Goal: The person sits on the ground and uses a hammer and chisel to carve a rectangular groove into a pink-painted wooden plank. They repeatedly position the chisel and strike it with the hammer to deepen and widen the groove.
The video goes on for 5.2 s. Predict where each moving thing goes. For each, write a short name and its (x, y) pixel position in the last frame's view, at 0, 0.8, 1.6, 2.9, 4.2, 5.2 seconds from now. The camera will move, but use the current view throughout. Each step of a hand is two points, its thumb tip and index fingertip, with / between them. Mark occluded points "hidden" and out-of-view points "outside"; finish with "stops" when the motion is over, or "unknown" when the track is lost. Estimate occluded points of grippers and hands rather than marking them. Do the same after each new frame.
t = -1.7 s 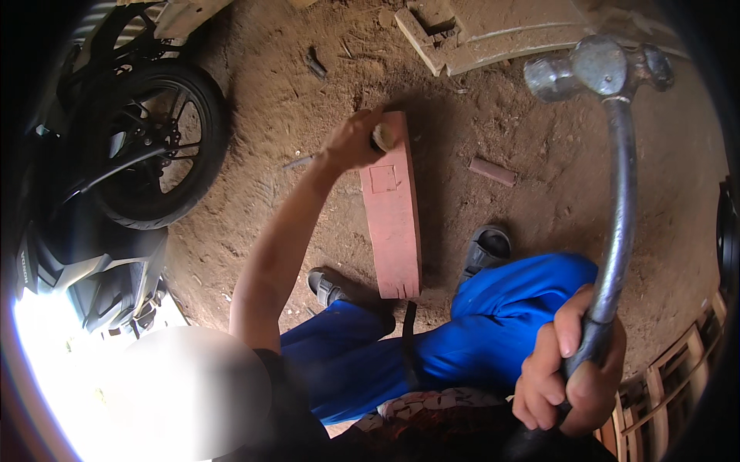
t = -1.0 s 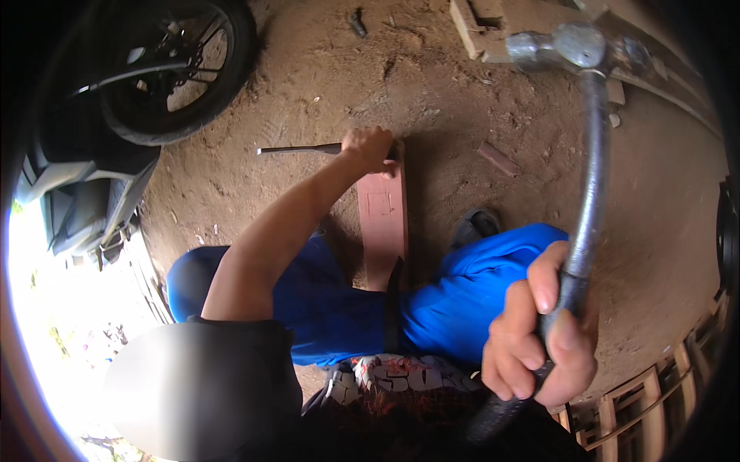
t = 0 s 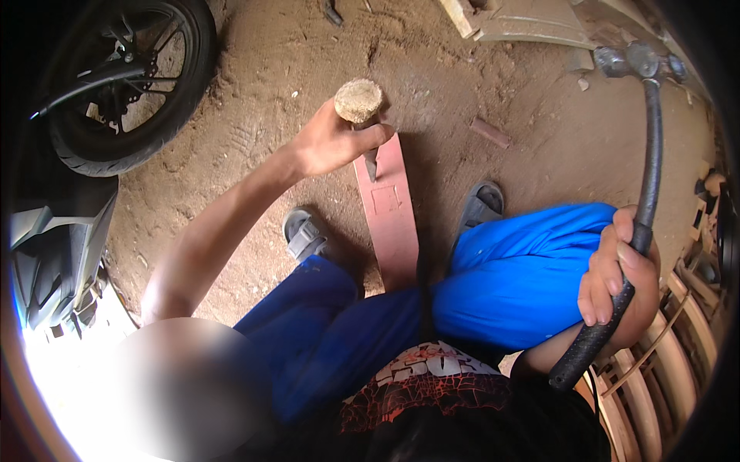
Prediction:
ball-peen hammer with black grip: (645, 214) (615, 223) (594, 227) (585, 214) (573, 223) (646, 36)
chisel with mushroomed wooden handle: (367, 136) (382, 144) (389, 148) (381, 152) (376, 116) (387, 118)
left hand: (390, 133)/(389, 108) (412, 149)/(413, 126) (413, 145)/(403, 119) (416, 112)/(399, 99) (385, 58)/(367, 64) (410, 64)/(400, 76)
right hand: (624, 244)/(620, 227) (597, 254)/(589, 241) (581, 246)/(569, 246) (571, 247)/(564, 242) (557, 255)/(552, 251) unknown

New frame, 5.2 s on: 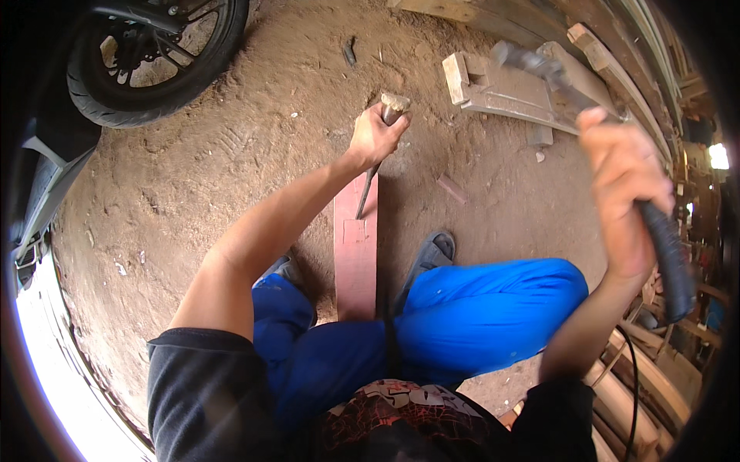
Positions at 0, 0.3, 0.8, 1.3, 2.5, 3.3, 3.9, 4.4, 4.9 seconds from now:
ball-peen hammer with black grip: (601, 129) (687, 158) (695, 173) (702, 188) (501, 149) (548, 114) (514, 107) (491, 95) (531, 102)
left hand: (411, 118)/(397, 126) (409, 122)/(398, 124) (409, 134)/(404, 129) (418, 138)/(411, 135) (419, 137)/(411, 137) (401, 118)/(395, 127) (399, 120)/(390, 128) (397, 123)/(392, 128) (411, 134)/(405, 141)

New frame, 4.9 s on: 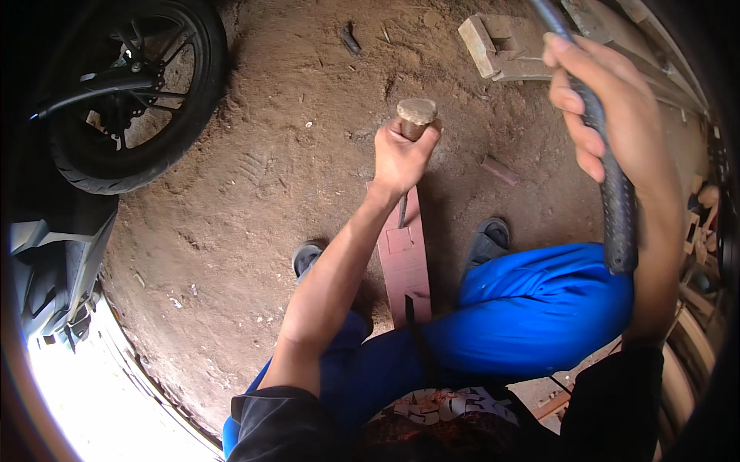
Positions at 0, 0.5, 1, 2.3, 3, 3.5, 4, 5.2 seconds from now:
ball-peen hammer with black grip: (582, 87) (581, 109) (557, 120) (540, 123) (563, 139) (615, 175) (619, 211) (611, 222)
left hand: (437, 126)/(433, 133) (425, 116)/(418, 132) (431, 114)/(423, 127) (433, 112)/(425, 123) (433, 112)/(423, 124) (423, 103)/(418, 116) (436, 122)/(429, 141) (432, 123)/(431, 134)
right hand: (548, 35)/(543, 62) (545, 60)/(543, 92) (522, 56)/(522, 79) (492, 61)/(499, 79) (513, 64)/(520, 89) (558, 96)/(563, 123) (574, 146)/(578, 175) (559, 178)/(566, 213)

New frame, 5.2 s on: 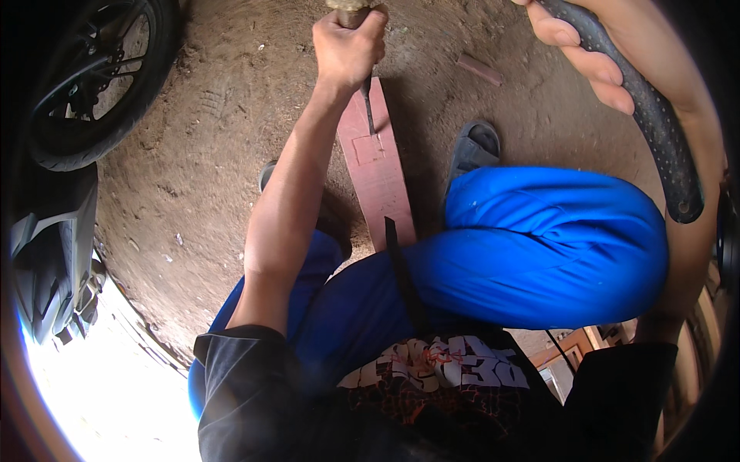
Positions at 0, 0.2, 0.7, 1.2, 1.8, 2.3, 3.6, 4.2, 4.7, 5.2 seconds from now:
ball-peen hammer with black grip: (595, 35) (567, 15) outside outside outside outside outside outside (686, 123) (662, 223)
chisel with mushroomed wooden handle: (363, 69) (365, 68) (370, 66) (367, 63) (368, 65) (377, 56) (373, 66) (363, 71) (373, 71) (378, 89)
left hand: (371, 10)/(372, 22) (385, 14)/(378, 30) (386, 8)/(381, 23) (377, 8)/(371, 23) (376, 3)/(374, 14) outside/(377, 6) (383, 7)/(381, 16) (369, 6)/(365, 23) outside/(377, 20) (411, 14)/(403, 32)
right hand: outside/(515, 25) outside outside outside outside outside outside outside (689, 156)/(680, 172) (716, 172)/(663, 169)

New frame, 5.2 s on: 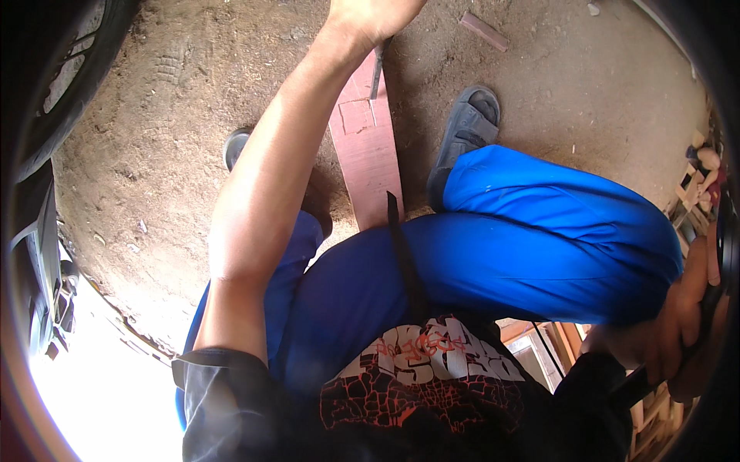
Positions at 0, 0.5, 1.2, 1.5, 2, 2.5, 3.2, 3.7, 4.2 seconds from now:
ball-peen hammer with black grip: (712, 277) (710, 249) hidden hidden (644, 45) (692, 112) (695, 109) (692, 101) (695, 109)
chisel with mushroomed wooden handle: (380, 40) (373, 41) (372, 22) (372, 22) (356, 17) (360, 58) (366, 57) (365, 57) (363, 49)

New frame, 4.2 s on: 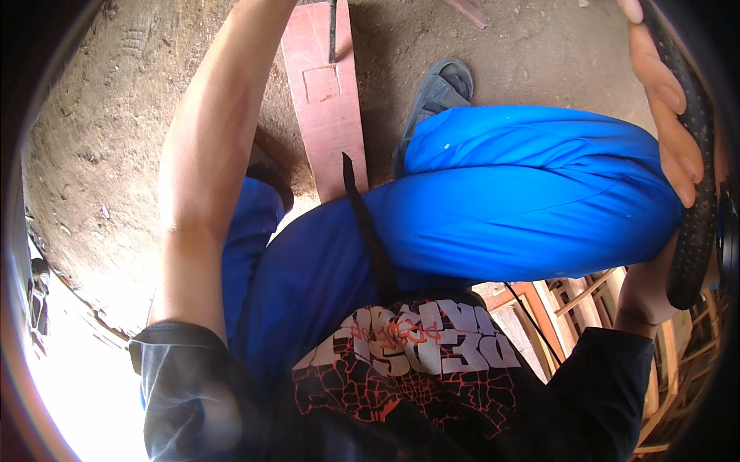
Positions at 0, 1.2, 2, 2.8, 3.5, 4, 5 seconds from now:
ball-peen hammer with black grip: (691, 92) hidden hidden hidden hidden hidden (641, 97)
chisel with mushroomed wooden handle: (333, 14) outside outside outside outside outside outside

